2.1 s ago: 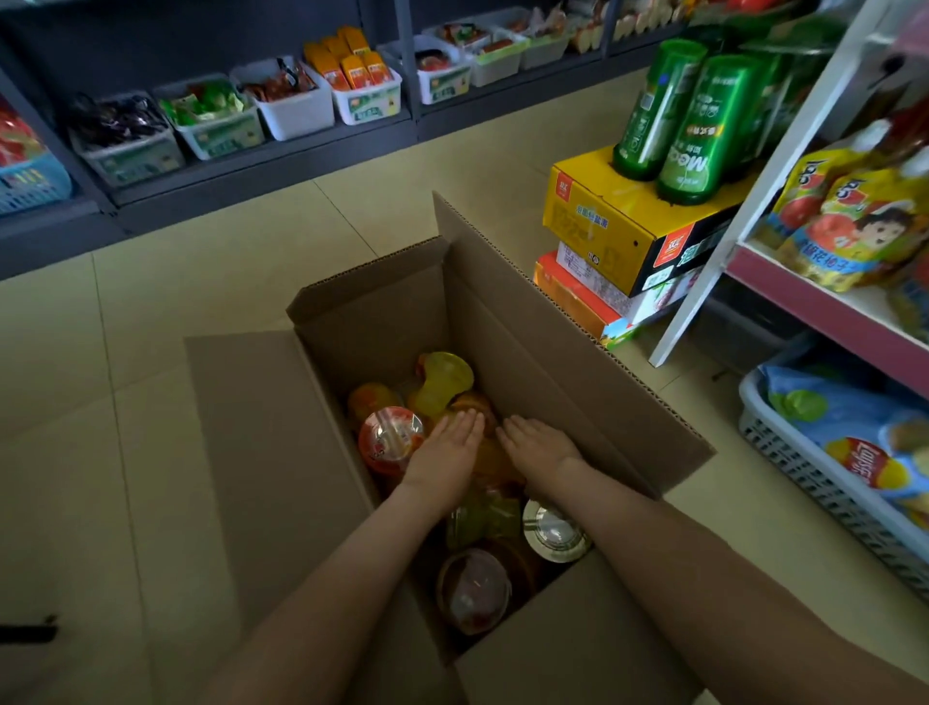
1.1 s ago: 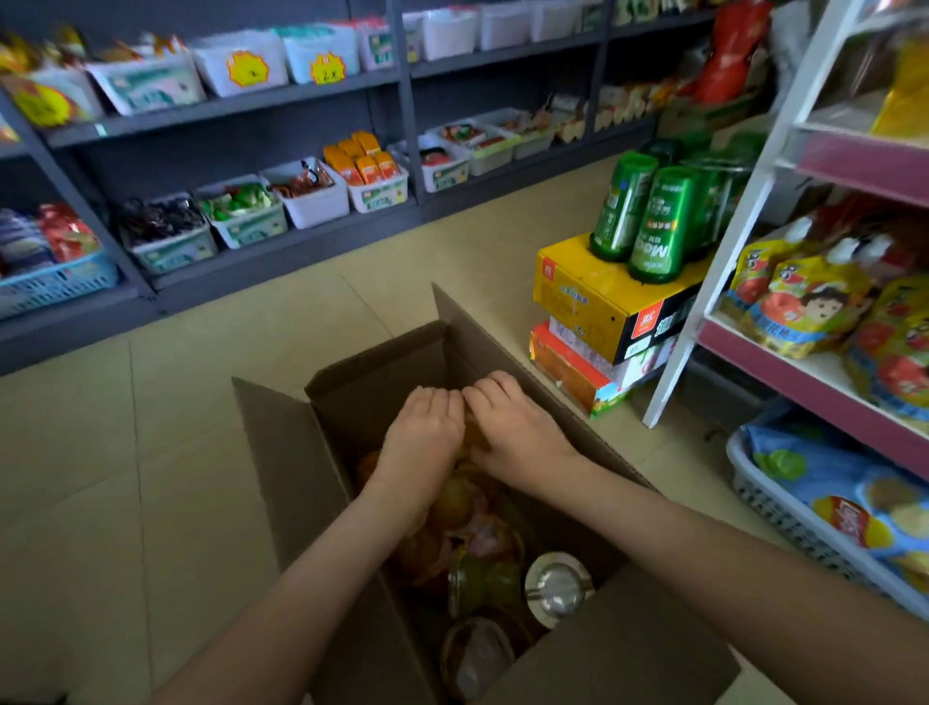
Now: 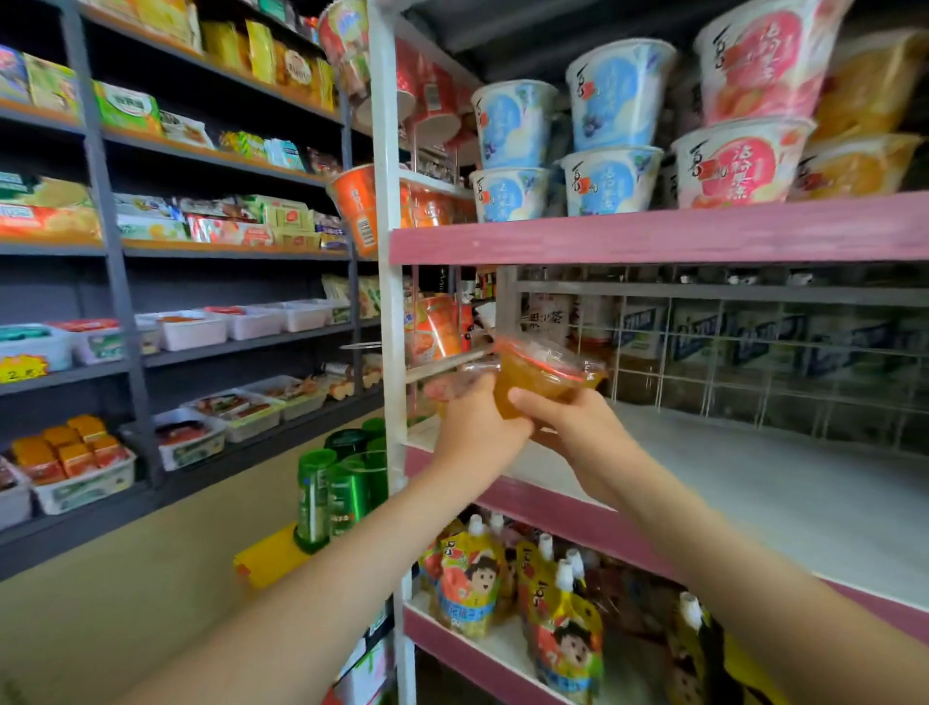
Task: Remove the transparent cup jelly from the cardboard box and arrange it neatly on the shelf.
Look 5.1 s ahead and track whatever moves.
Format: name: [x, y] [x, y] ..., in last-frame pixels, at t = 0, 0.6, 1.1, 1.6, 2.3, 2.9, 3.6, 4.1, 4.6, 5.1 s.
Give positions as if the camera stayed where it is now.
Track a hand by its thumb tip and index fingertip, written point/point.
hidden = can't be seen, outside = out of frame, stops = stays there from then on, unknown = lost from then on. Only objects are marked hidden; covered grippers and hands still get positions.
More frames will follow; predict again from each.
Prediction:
orange jelly cup with red lid: [540, 379] [563, 403] [560, 402] [555, 402] hidden hidden hidden hidden [556, 392] [556, 392]
green jelly cup with yellow lid: outside outside outside outside outside hidden hidden outside [230, 492] [535, 408]
left hand: [530, 411]/[524, 397] [548, 373]/[542, 391] [542, 382]/[540, 396] [528, 417]/[531, 399] outside outside outside outside [220, 526]/[211, 503] [552, 420]/[525, 414]
right hand: [510, 396]/[509, 383] [550, 421]/[559, 399] [545, 424]/[549, 409] [551, 427]/[569, 411] outside outside outside outside [193, 545]/[227, 509] [512, 439]/[513, 419]

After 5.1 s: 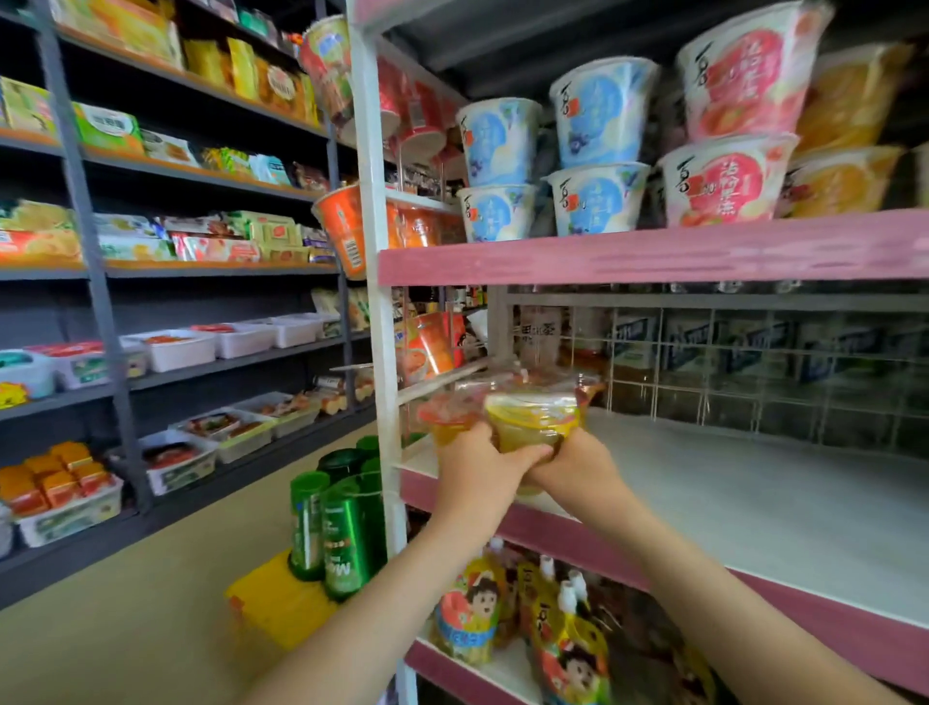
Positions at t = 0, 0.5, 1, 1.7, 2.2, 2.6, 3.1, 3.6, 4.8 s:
green jelly cup with yellow lid: outside outside outside outside outside outside outside outside [605, 438]
left hand: [549, 441]/[521, 435] [522, 480]/[496, 438] outside outside outside outside outside outside [613, 478]/[595, 449]
right hand: [509, 462]/[509, 440] [544, 485]/[564, 456] outside outside outside outside outside outside [579, 470]/[579, 434]

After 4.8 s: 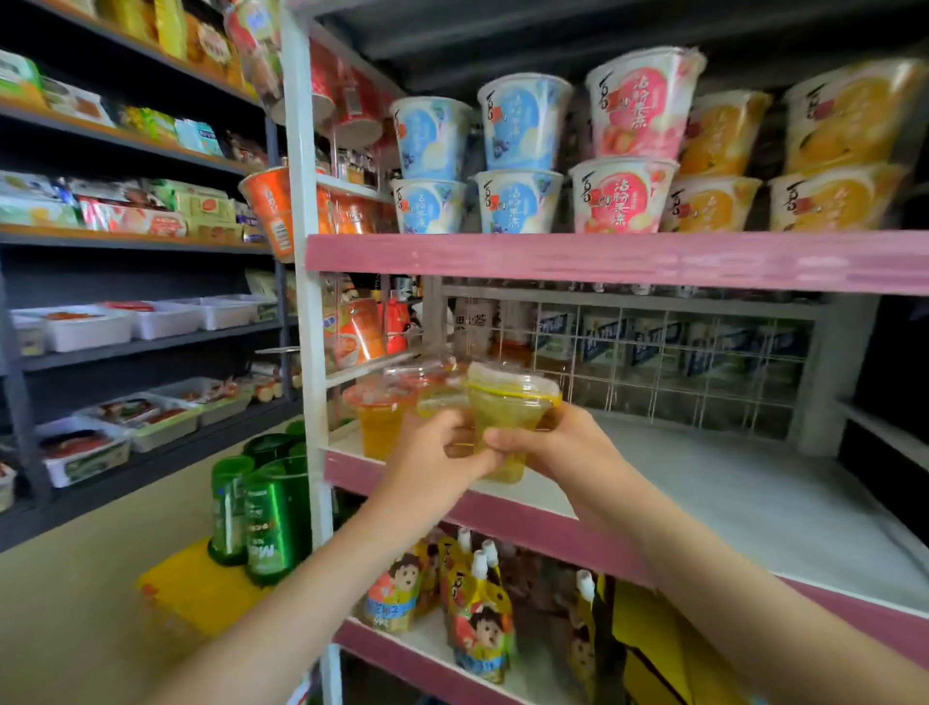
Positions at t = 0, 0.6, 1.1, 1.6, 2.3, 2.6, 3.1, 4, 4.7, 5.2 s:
green jelly cup with yellow lid: [509, 416] [566, 383] [556, 383] stops
left hand: [513, 450]/[501, 425] [567, 420]/[553, 389] [573, 422]/[547, 387] [526, 425]/[534, 409] outside outside outside outside outside outside
right hand: [484, 443]/[489, 412] [541, 396]/[560, 387] [540, 408]/[560, 395] [540, 421]/[532, 392] outside outside outside outside outside outside

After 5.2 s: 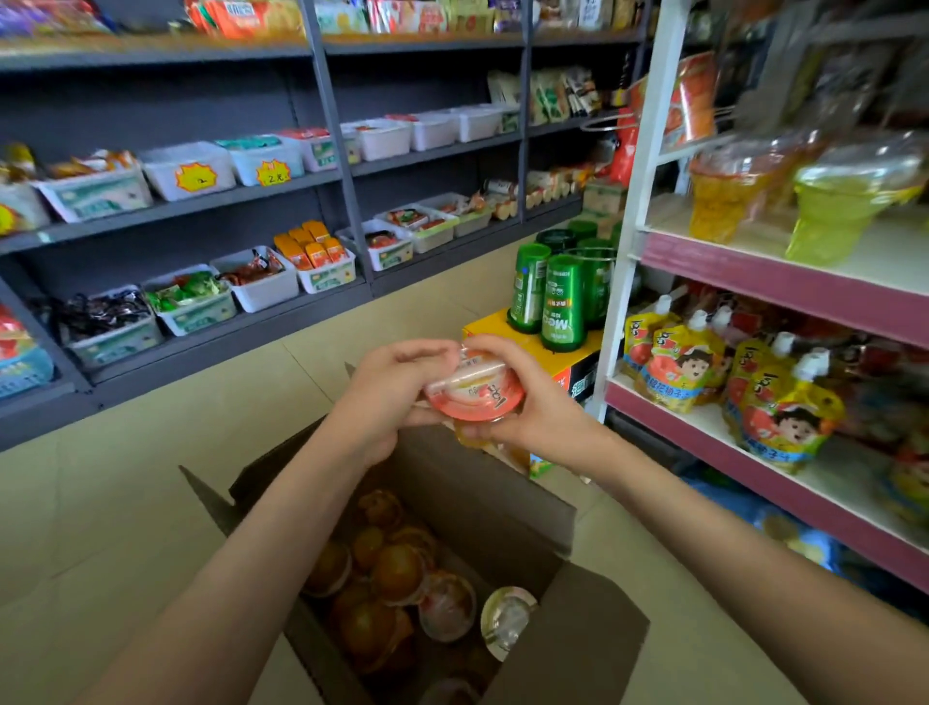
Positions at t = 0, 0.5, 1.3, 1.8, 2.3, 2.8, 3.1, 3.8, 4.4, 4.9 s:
orange jelly cup with red lid: [475, 394] [753, 216] outside outside outside stops
short orange jelly cup: [401, 573] [401, 573] [401, 573] [401, 573] [401, 573] [401, 573] [401, 573] [399, 540] [397, 512] [434, 395]
left hand: [458, 355]/[466, 344] [720, 202]/[785, 126] outside outside [746, 360]/[748, 315] [388, 539]/[385, 498] [394, 571]/[386, 517] [368, 569]/[366, 524] [388, 547]/[377, 505] [413, 399]/[426, 390]
right hand: [460, 440]/[461, 345] [715, 217]/[747, 157] outside outside [756, 333]/[752, 257] [427, 489]/[386, 445] [445, 585]/[423, 514] [389, 567]/[380, 533] [412, 536]/[392, 489] [414, 426]/[434, 357]

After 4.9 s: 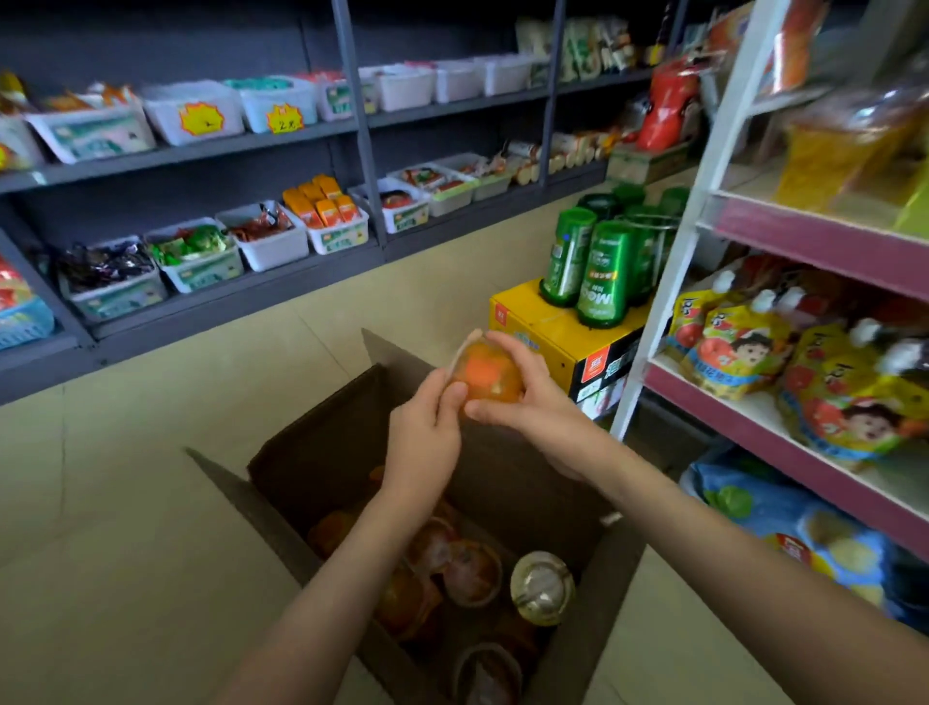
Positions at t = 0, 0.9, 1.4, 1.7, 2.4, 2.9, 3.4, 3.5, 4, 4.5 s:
short orange jelly cup: [486, 372] outside outside outside outside stops
green jelly cup with shiny yellow lid: [541, 587] [541, 587] [541, 587] [541, 587] [541, 587] [541, 587] [541, 587] [541, 587] [541, 587] [507, 563]
left hand: [459, 375]/[471, 365] outside outside outside outside [489, 441]/[487, 426] [464, 566]/[459, 496] [468, 591]/[467, 515] [475, 630]/[471, 554] [498, 592]/[486, 542]
right hand: [459, 405]/[481, 329] outside outside outside outside [471, 356]/[460, 314] [491, 557]/[472, 485] [490, 565]/[466, 495] [533, 608]/[503, 553] [492, 582]/[488, 529]

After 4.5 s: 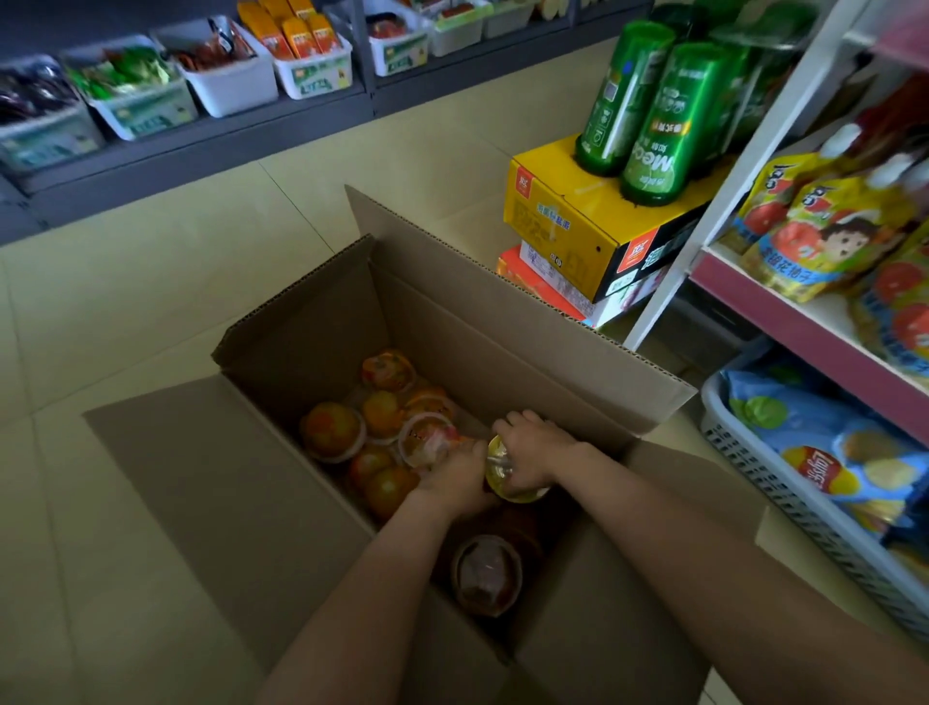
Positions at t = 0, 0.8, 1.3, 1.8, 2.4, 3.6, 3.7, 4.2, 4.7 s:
green jelly cup with shiny yellow lid: [514, 467] [533, 250] outside outside outside hidden hidden hidden hidden
orange fruit jelly cup: [392, 491] [392, 491] hidden hidden hidden hidden hidden hidden [446, 435]
left hand: [502, 493]/[490, 444] [546, 315]/[520, 180] unknown
right hand: [496, 485]/[494, 432] [526, 284]/[527, 139] unknown

